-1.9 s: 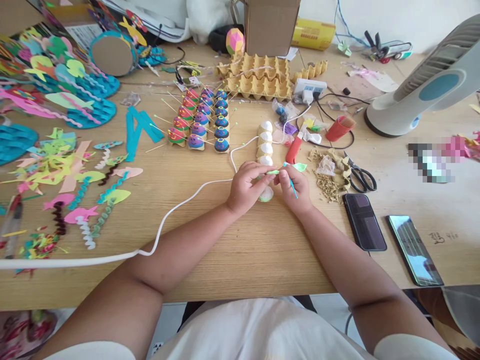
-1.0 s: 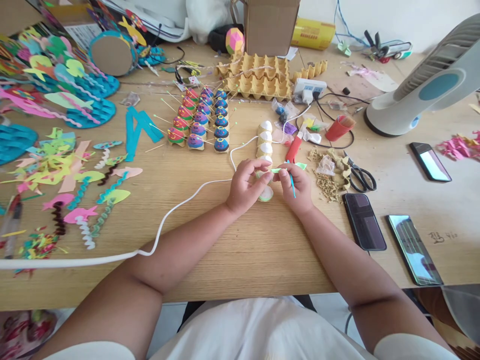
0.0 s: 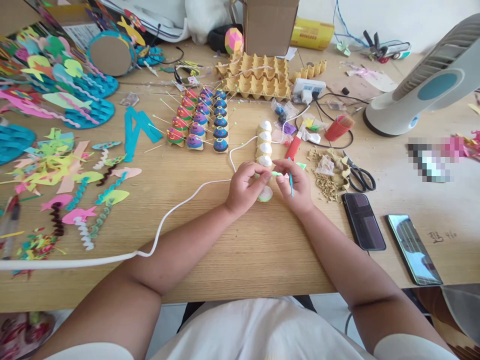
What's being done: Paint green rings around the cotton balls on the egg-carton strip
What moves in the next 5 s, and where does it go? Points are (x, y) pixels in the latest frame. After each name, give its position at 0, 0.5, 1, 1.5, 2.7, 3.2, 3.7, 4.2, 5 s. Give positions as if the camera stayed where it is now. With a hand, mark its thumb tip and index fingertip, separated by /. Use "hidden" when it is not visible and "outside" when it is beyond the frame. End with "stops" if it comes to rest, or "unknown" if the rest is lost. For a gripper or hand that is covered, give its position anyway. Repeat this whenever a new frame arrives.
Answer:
thin blue craft tool: (291, 184) (301, 186) (296, 181) (293, 185) (292, 180) (288, 187) (302, 183) (292, 178) (295, 179)
left hand: (273, 172)/(270, 177) (262, 163)/(266, 174) (272, 173)/(271, 167) (273, 173)/(272, 176) (270, 169)/(269, 171) (267, 166)/(262, 183) (279, 180)/(273, 163) (269, 169)/(272, 167) (273, 172)/(273, 170)
right hand: (275, 177)/(270, 171) (285, 166)/(282, 187) (281, 167)/(278, 180) (278, 174)/(272, 180) (274, 173)/(271, 164) (269, 176)/(270, 179) (289, 163)/(280, 180) (272, 175)/(274, 159) (274, 175)/(276, 170)

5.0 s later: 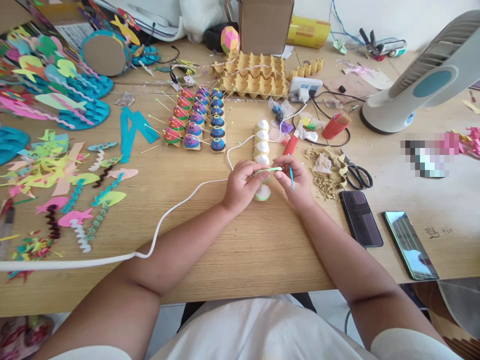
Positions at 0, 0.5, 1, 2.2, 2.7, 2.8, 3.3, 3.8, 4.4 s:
thin green clay string: (270, 170) (269, 174) (265, 167) (269, 170) (269, 165) (269, 164) (265, 166) stops
left hand: (270, 171)/(270, 169) (267, 168)/(266, 183) (265, 167)/(266, 166) (262, 164)/(261, 178) (259, 159)/(258, 161) (260, 160)/(258, 161) (253, 155)/(254, 174) (261, 160)/(256, 158) (256, 160)/(257, 158)
right hand: (271, 173)/(273, 168) (273, 171)/(272, 184) (268, 171)/(270, 168) (275, 165)/(273, 180) (271, 169)/(271, 162) (273, 166)/(272, 164) (278, 161)/(276, 173) (277, 161)/(275, 163) (274, 160)/(274, 166)

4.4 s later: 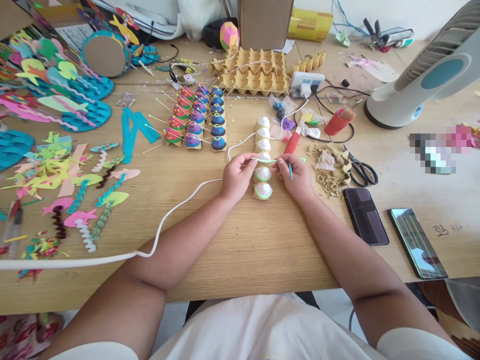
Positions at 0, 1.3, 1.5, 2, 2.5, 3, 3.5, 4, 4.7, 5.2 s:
egg-carton strip with white balls: (263, 158) (263, 158) (263, 158) (263, 158) (264, 159) (265, 157) (268, 156) (270, 152) (268, 154) (265, 156)
right hand: (276, 157)/(276, 164) (271, 165)/(269, 158) (270, 166)/(270, 156) (272, 163)/(270, 155) (272, 168)/(270, 154) (270, 166)/(271, 150) (272, 164)/(273, 149) (276, 162)/(277, 146) (274, 166)/(277, 148) (272, 168)/(274, 149)

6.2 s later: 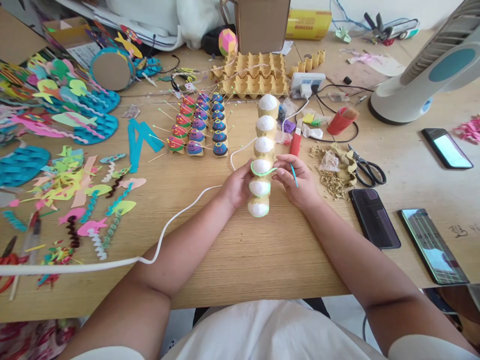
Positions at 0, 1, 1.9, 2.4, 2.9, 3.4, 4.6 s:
thin green clay string: (263, 174) (262, 175) (264, 176) (265, 177) (264, 174) (264, 173) (267, 164)
left hand: (253, 158)/(265, 160) (258, 155)/(270, 159) (259, 157)/(269, 161) (257, 156)/(264, 164) (255, 155)/(267, 158) (255, 156)/(269, 157) (261, 166)/(266, 153)
right hand: (276, 171)/(277, 158) (270, 179)/(274, 171) (276, 169)/(273, 168) (277, 168)/(275, 167) (272, 174)/(286, 170) (271, 176)/(284, 172) (283, 163)/(285, 162)

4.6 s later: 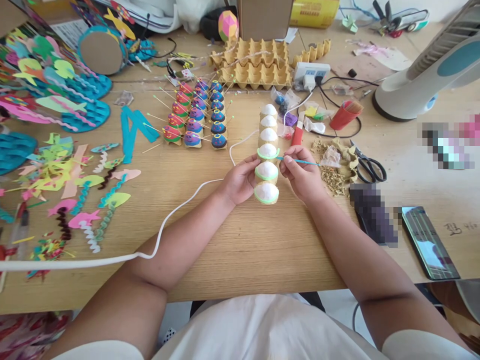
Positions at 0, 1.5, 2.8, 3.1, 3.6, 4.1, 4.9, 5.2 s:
left hand: (261, 160)/(266, 147) (266, 161)/(269, 155) stops
right hand: (284, 156)/(287, 156) (278, 161)/(286, 165) (278, 162)/(284, 166) (276, 161)/(285, 165) stops

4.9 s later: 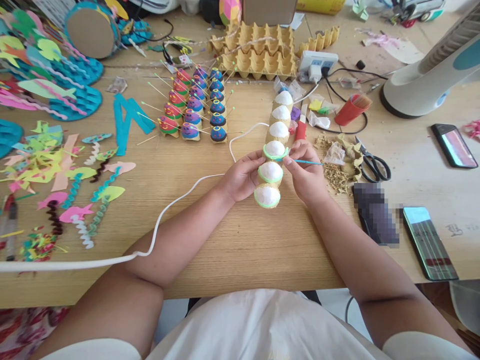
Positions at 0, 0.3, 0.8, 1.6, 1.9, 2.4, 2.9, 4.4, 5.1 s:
egg-carton strip with white balls: (275, 150) (275, 150) (274, 151) (275, 151) (274, 151) (275, 152) (273, 158) (271, 166) (271, 167)
thin green clay string: (275, 157) (275, 157) (274, 157) (272, 157) (272, 157) (273, 157) (271, 159) (272, 166) (272, 167)
left hand: (265, 156)/(271, 148) (266, 158)/(272, 149) (266, 158)/(271, 150) (270, 158)/(272, 153) (270, 159)/(272, 154) (272, 155)/(273, 153) (269, 155)/(271, 153) (271, 158)/(270, 166) (271, 160)/(270, 168)
right hand: (284, 160)/(290, 162) (286, 160)/(291, 162) (286, 161)/(291, 161) (281, 160)/(289, 164) (280, 160)/(288, 164) (283, 160)/(288, 161) (280, 163)/(285, 163) (273, 168)/(283, 169) (277, 166)/(285, 169)

